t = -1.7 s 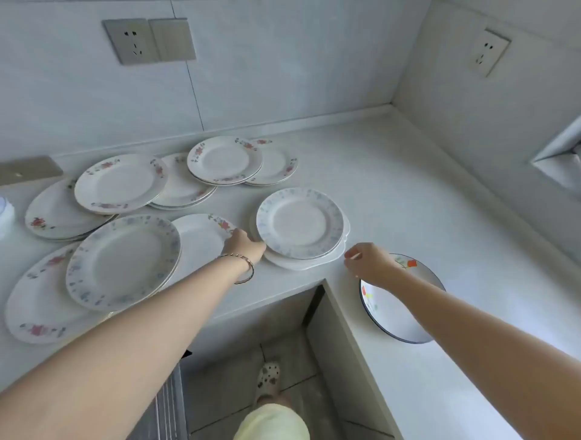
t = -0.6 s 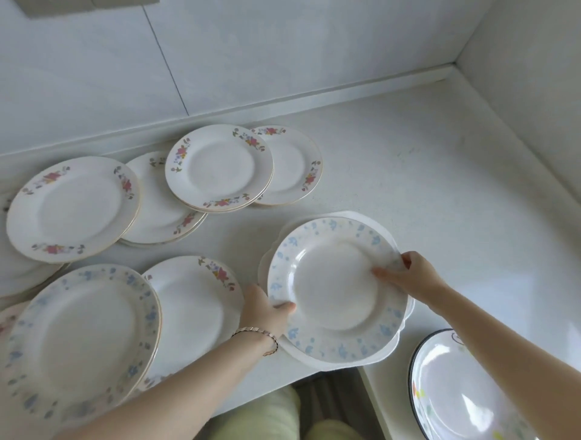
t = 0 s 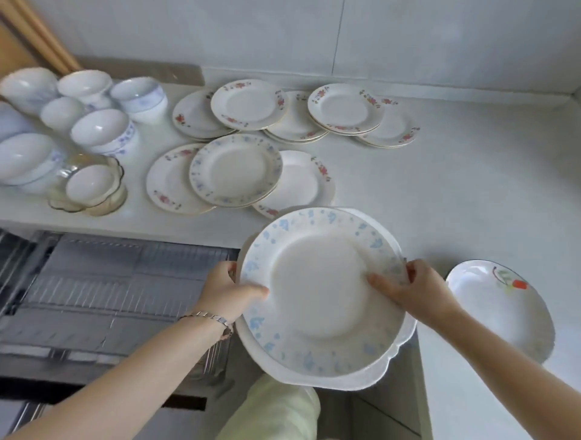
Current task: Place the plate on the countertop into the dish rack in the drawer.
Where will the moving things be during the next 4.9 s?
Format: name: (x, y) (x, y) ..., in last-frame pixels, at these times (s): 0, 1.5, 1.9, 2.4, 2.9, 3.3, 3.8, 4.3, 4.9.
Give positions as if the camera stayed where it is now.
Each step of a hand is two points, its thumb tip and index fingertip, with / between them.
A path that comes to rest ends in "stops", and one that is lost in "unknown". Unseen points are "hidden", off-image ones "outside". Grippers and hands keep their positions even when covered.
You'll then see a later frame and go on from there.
blue-patterned plate stacked on white scalloped dishes: (324, 296) (183, 280) (187, 283) (186, 278) (190, 279) (170, 274) (170, 274) (170, 274) hidden
blue-flowered plates with gold rims: (236, 170) (236, 170) (236, 170) (236, 170) (236, 170) (236, 170) (229, 171) (225, 178) (84, 286)
left hand: (272, 294)/(260, 277) (156, 279)/(152, 271) (159, 278)/(157, 272) (159, 276)/(156, 272) (164, 269)/(161, 260) (158, 268)/(167, 271) (188, 171)/(175, 158) (190, 192)/(194, 184) (38, 334)/(60, 306)
right hand: (365, 274)/(388, 277) (202, 279)/(219, 282) (209, 296)/(216, 302) (205, 297)/(208, 299) (207, 296)/(219, 297) (190, 285)/(195, 282) (256, 184)/(264, 188) (254, 192)/(251, 194) (134, 294)/(130, 285)

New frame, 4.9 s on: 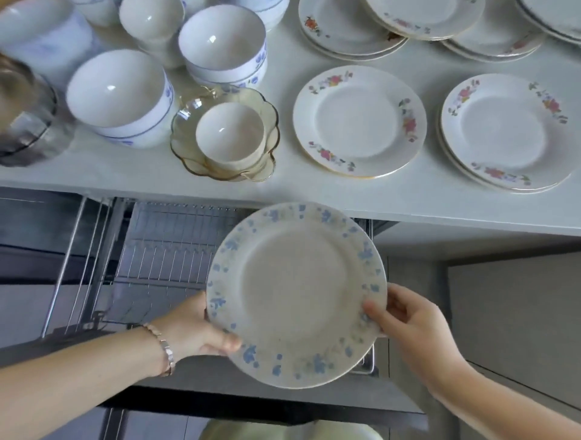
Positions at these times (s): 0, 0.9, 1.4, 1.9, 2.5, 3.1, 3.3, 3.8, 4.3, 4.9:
blue-flowered plates with gold rims: (297, 294) (306, 247) (308, 246) (306, 243) (330, 229) (330, 229) (330, 229) (330, 229) (330, 229) hidden
white plate with pink flowers: (360, 122) (360, 122) (360, 122) (360, 122) (360, 122) (363, 127) (377, 151) (332, 312) (306, 260) (312, 248)
left hand: (237, 354)/(249, 313) (272, 256)/(268, 244) (266, 248)/(264, 237) (278, 242)/(267, 234) (336, 188)/(337, 172) (311, 156)/(310, 149) (315, 194)/(316, 171) (281, 356)/(279, 329) (269, 278)/(268, 270) (272, 249)/(267, 243)
right hand: (361, 302)/(357, 291) (334, 274)/(333, 274) (336, 279)/(333, 276) (336, 280)/(347, 267) (374, 209)/(363, 208) (413, 170)/(403, 147) (431, 201)/(424, 177) (395, 347)/(383, 321) (346, 294)/(343, 273) (342, 280)/(340, 271)

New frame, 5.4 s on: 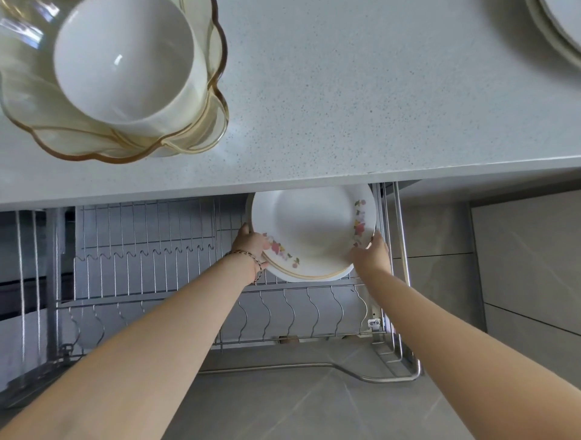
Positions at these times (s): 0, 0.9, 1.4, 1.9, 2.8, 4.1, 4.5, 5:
white plate with pink flowers: (313, 227) (319, 244) (319, 244) (319, 244) (319, 244) hidden hidden hidden
stack of pink-flowered plates: (563, 25) (563, 25) (568, 15) (527, 124) (310, 262) (313, 221) (339, 236) (339, 236)
left hand: (261, 251)/(260, 227) (476, 95)/(521, 81) (558, 26)/outside (501, 164)/(469, 109) (247, 275)/(240, 242) (278, 197)/(280, 189) (278, 248)/(277, 253) outside
right hand: (359, 251)/(362, 235) outside/(571, 129) outside outside (356, 291)/(376, 274) (324, 280)/(310, 272) (371, 300)/(365, 298) outside

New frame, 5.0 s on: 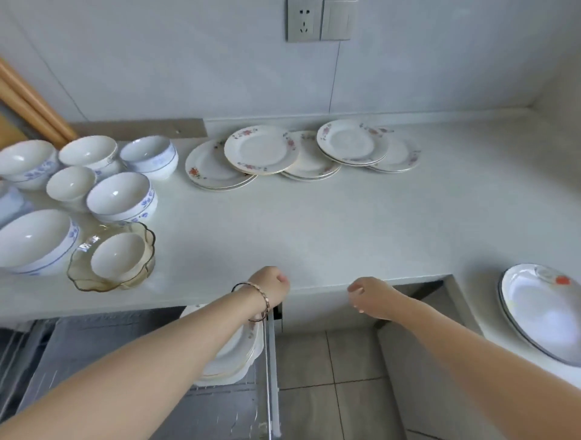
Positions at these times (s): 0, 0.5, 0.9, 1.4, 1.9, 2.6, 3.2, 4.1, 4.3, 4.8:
stack of pink-flowered plates: (351, 142) (351, 142) (351, 142) (352, 143) (355, 150) (409, 248) (278, 392) (216, 350) (220, 337) (221, 335)
left hand: (282, 282)/(289, 288) (353, 217)/(366, 222) (347, 164)/(357, 160) (323, 143)/(317, 147) (324, 150)/(328, 143) (361, 266)/(356, 247) outside/(218, 418) (170, 346)/(177, 340) (173, 331)/(181, 327) (191, 344)/(187, 341)
right hand: (350, 294)/(346, 290) (454, 222)/(441, 225) (434, 166)/(426, 173) (386, 136)/(393, 140) (392, 148)/(387, 155) (473, 232)/(462, 235) (332, 362)/(323, 370) (249, 367)/(241, 368) (247, 354)/(241, 352) (245, 358)/(237, 361)

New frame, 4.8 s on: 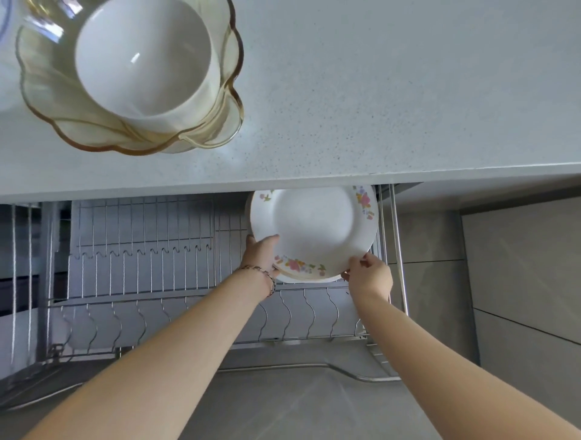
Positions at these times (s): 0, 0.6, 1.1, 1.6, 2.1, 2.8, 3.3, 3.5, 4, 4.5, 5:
stack of pink-flowered plates: (313, 227) (309, 210) (309, 210) (309, 210) (309, 210) (309, 210) (309, 210) (309, 210) (309, 210) hidden hidden
black-rimmed plate with orange flowers: outside outside outside outside outside (317, 271) (316, 217) stops
left hand: (279, 240)/(270, 234) (353, 264)/(360, 269) outside outside outside (265, 299)/(267, 271) (268, 222)/(268, 202) (263, 218)/(260, 201) (255, 251)/(257, 237) (406, 247)/(422, 271) outside
right hand: (357, 261)/(347, 264) (439, 273)/(426, 263) outside outside outside (382, 290)/(372, 276) (362, 232)/(360, 214) (355, 239)/(359, 223) (359, 242)/(356, 236) (568, 261)/(535, 244) unknown

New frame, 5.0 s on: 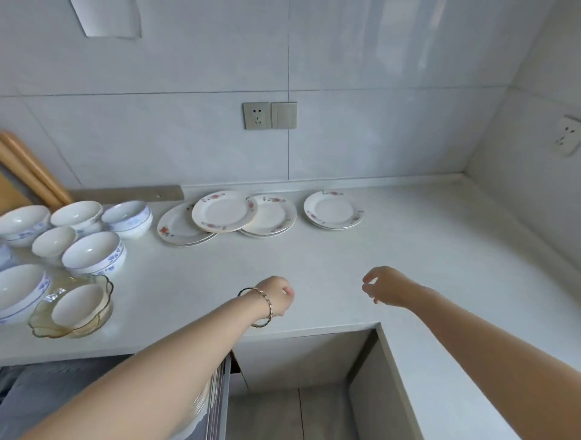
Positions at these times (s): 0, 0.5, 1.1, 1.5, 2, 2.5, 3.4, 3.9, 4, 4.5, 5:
stack of pink-flowered plates: (333, 210) (333, 210) (334, 209) (334, 215) (359, 244) (321, 366) outside outside outside (85, 405) (91, 408)
left hand: (286, 295)/(295, 299) (305, 242)/(309, 245) (306, 196)/(302, 196) (305, 206)/(307, 206) (316, 237)/(320, 229) (251, 382)/(260, 362) outside outside outside (42, 402)/(54, 387) (44, 407)/(54, 401)
right hand: (365, 285)/(363, 282) (378, 253)/(374, 252) (358, 210)/(363, 215) (358, 216)/(360, 216) (395, 241)/(394, 238) (370, 347)/(363, 335) outside outside/(67, 425) outside/(66, 439) (106, 431)/(107, 417) (99, 434)/(100, 437)

